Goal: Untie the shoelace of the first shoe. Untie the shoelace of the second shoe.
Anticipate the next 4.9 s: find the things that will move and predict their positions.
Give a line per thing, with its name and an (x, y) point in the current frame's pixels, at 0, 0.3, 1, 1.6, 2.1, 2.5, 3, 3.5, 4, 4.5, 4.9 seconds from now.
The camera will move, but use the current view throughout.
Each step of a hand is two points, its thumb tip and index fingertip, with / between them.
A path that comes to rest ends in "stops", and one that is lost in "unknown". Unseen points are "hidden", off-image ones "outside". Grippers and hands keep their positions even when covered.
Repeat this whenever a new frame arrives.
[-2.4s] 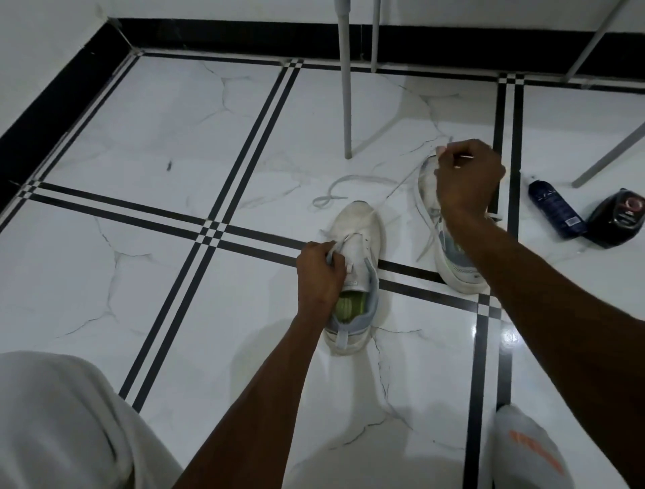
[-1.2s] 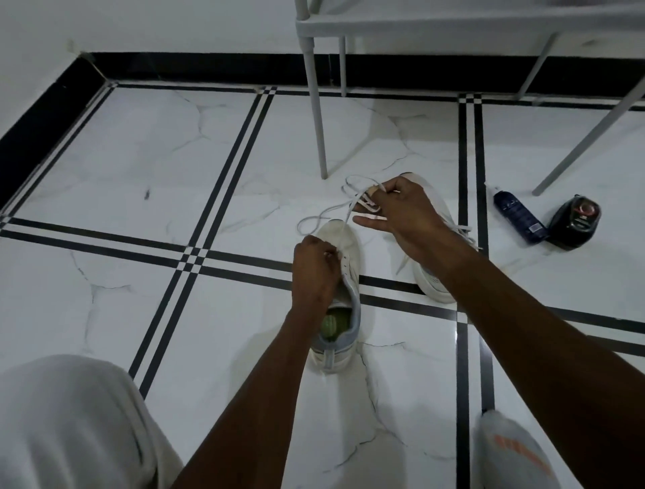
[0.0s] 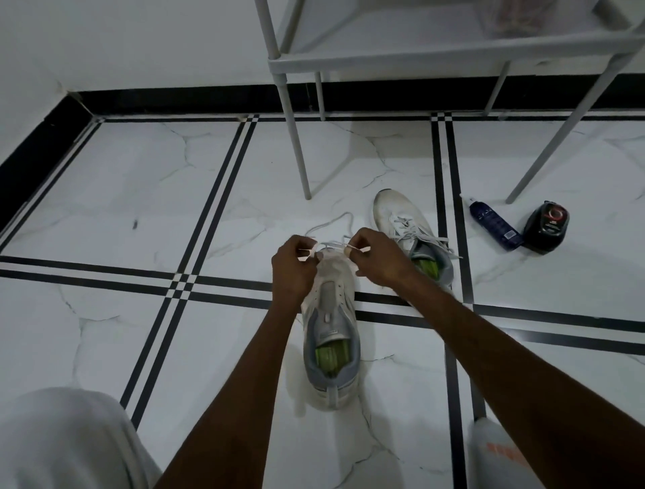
white sneaker with green insole: (330, 328) (330, 328) (330, 328) (330, 328) (330, 328) (330, 328) (330, 328) (314, 300) (308, 290) stops
white sneaker with green insole: (413, 240) (413, 240) (413, 240) (413, 240) (413, 240) (413, 240) (412, 251) (377, 265) (376, 272) (376, 272) (413, 270)
white shoelace: (333, 242) (352, 218) (411, 170) (493, 167) (539, 286) (542, 305) stops
white shoelace: (413, 232) (413, 232) (413, 232) (413, 232) (413, 232) (413, 232) (413, 232) (413, 232) (380, 255) (385, 261) (397, 256)
left hand: (320, 256)/(313, 246) (373, 252)/(357, 217) (383, 165)/(381, 165) (428, 175)/(427, 135) (523, 294)/(516, 291) (522, 282)/(518, 273) (385, 259)/(382, 258) (328, 278)/(313, 248) (366, 256)/(361, 259) (341, 264)/(345, 258) (280, 259)/(276, 249)
right hand: (346, 249)/(352, 252) (364, 211)/(370, 208) (423, 171)/(423, 181) (496, 152)/(497, 163) (546, 277)/(549, 287) (547, 284)/(551, 278) (428, 264)/(434, 243) (389, 280)/(394, 257) (401, 279)/(405, 276) (426, 275)/(426, 274) (444, 259)/(443, 265)

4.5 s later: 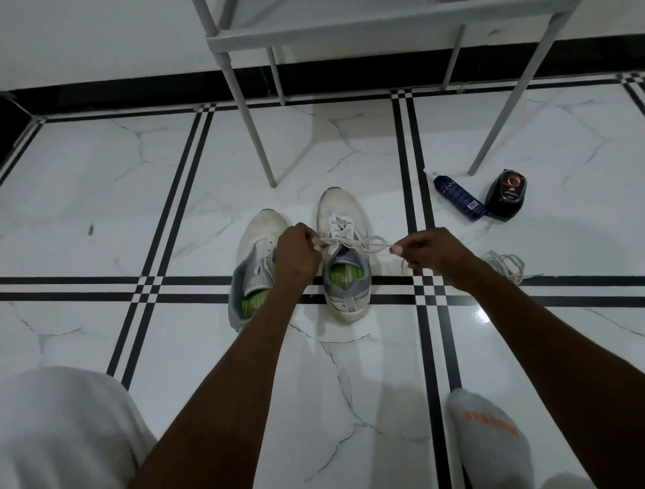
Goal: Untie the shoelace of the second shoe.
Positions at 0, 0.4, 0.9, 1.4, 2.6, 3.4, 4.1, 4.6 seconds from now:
white sneaker with green insole: (345, 254) (382, 248) (364, 255) (362, 254) (360, 255) stops
white shoelace: (352, 242) (363, 235) (363, 236) (361, 235) (355, 238) stops
left hand: (310, 249)/(313, 243) (246, 250)/(241, 240) (369, 261)/(331, 233) (361, 245)/(343, 252) (348, 255)/(343, 246) (352, 256)/(345, 248) (292, 199)/(308, 224) (337, 234)/(305, 217)
right hand: (394, 251)/(394, 251) (411, 234)/(411, 240) (434, 227)/(429, 227) (374, 253)/(399, 262) (375, 253)/(392, 251) (376, 236)/(375, 252) (409, 184)/(404, 217) (376, 248)/(402, 227)

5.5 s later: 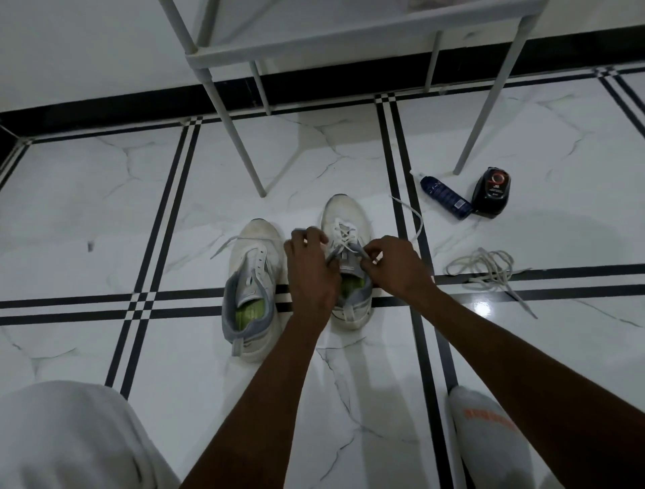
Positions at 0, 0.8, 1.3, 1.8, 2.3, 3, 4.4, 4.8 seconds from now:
white shoelace: (346, 239) (355, 249) (342, 243) (328, 248) (345, 243) (343, 247) (350, 242) (337, 247)
left hand: (334, 262)/(327, 245) (344, 262)/(350, 244) (304, 231)/(293, 212) (257, 225)/(251, 220) (324, 255)/(322, 257) (325, 258)/(323, 262) stops
right hand: (362, 260)/(365, 263) (361, 251)/(369, 264) (360, 252)/(369, 262) (358, 253)/(379, 269) (370, 254)/(364, 231) (349, 252)/(344, 243) (374, 232)/(385, 218) (353, 256)/(347, 248)

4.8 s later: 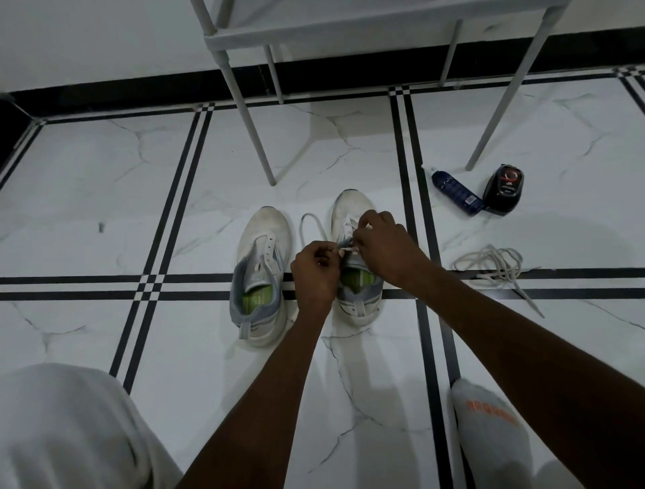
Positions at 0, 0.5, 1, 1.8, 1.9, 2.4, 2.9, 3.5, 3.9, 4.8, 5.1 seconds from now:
white shoelace: (347, 237) (372, 236) (350, 227) (356, 235) (351, 232) (340, 232) (356, 232) (358, 232) (357, 232) (352, 240) (367, 231)
left hand: (336, 251)/(336, 251) (341, 254)/(339, 255) (332, 244)/(330, 245) (336, 225)/(337, 230) (307, 223)/(307, 222) (282, 214)/(282, 212) (319, 218)/(320, 213) (344, 239)/(344, 232) (355, 247)/(342, 242) (339, 245)/(338, 250) (335, 245)/(333, 252)
right hand: (362, 247)/(356, 239) (414, 189)/(412, 190) (367, 239)/(375, 249) (374, 243)/(377, 254) (375, 245)/(377, 254) (373, 241)/(379, 254) (374, 239)/(382, 252) (370, 239)/(384, 256) (372, 242)/(383, 254) (356, 241)/(356, 240) (426, 202)/(425, 204)

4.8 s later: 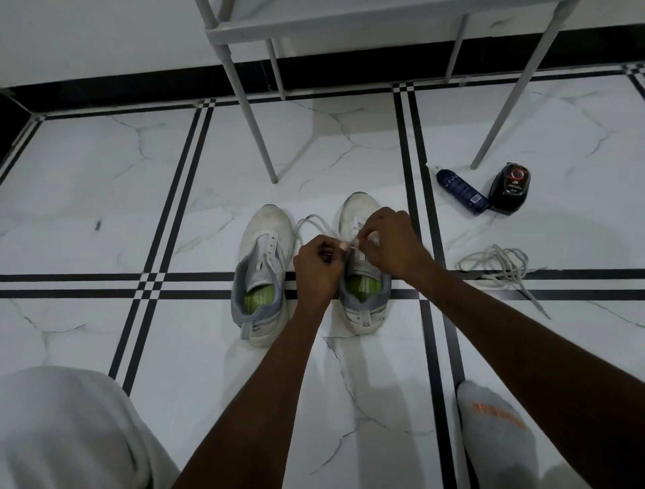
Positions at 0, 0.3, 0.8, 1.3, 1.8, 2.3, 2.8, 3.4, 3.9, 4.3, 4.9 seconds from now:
white shoelace: (355, 240) (370, 231) (353, 237) (358, 234) (356, 232) (354, 234) (356, 234) (352, 235) (368, 239) (362, 238) (363, 241)
left hand: (342, 245)/(341, 250) (338, 245)/(336, 252) (340, 243)/(336, 251) (349, 243)/(341, 241) (336, 251)/(337, 232) (310, 227)/(313, 227) (301, 216)/(303, 210) (273, 210)/(267, 213) (357, 238)/(356, 232) (367, 247)/(343, 235) (344, 248)/(342, 255)
right hand: (359, 241)/(359, 240) (430, 202)/(429, 204) (365, 233)/(367, 231) (355, 248)/(375, 231) (376, 246)/(386, 243) (381, 249)/(383, 251) (383, 248)/(385, 252) (383, 245)/(387, 253) (378, 244)/(385, 253) (375, 246)/(386, 255) (391, 229)/(391, 240)

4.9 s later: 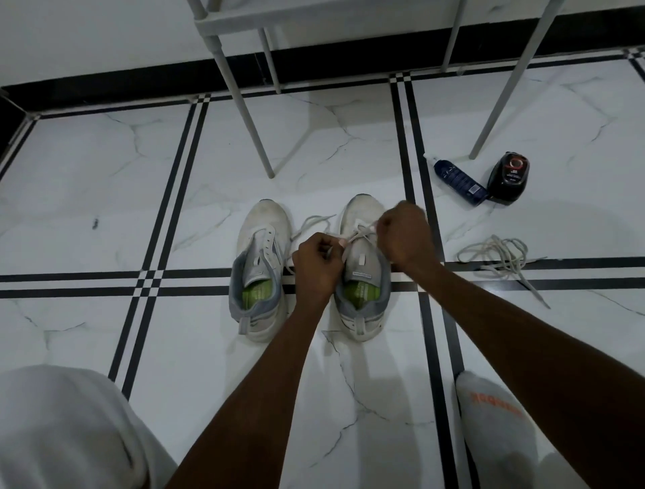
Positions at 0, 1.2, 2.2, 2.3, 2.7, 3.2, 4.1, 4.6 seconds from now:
white shoelace: (361, 233) (380, 237) (371, 238) (373, 240) (365, 233) (353, 231) (353, 231) (342, 232)
left hand: (341, 240)/(340, 247) (333, 243)/(331, 251) (360, 242)/(361, 242) (365, 241)/(365, 244) (356, 244)/(364, 222) (314, 201)/(303, 187) (324, 215)/(328, 219) (332, 246)/(335, 244)
right hand: (389, 220)/(389, 232) (431, 182)/(444, 188) (376, 239)/(384, 252) (377, 239)/(387, 253) (381, 240)/(391, 256) (383, 241)/(393, 257) (382, 243)/(392, 257) (390, 244)/(394, 207)

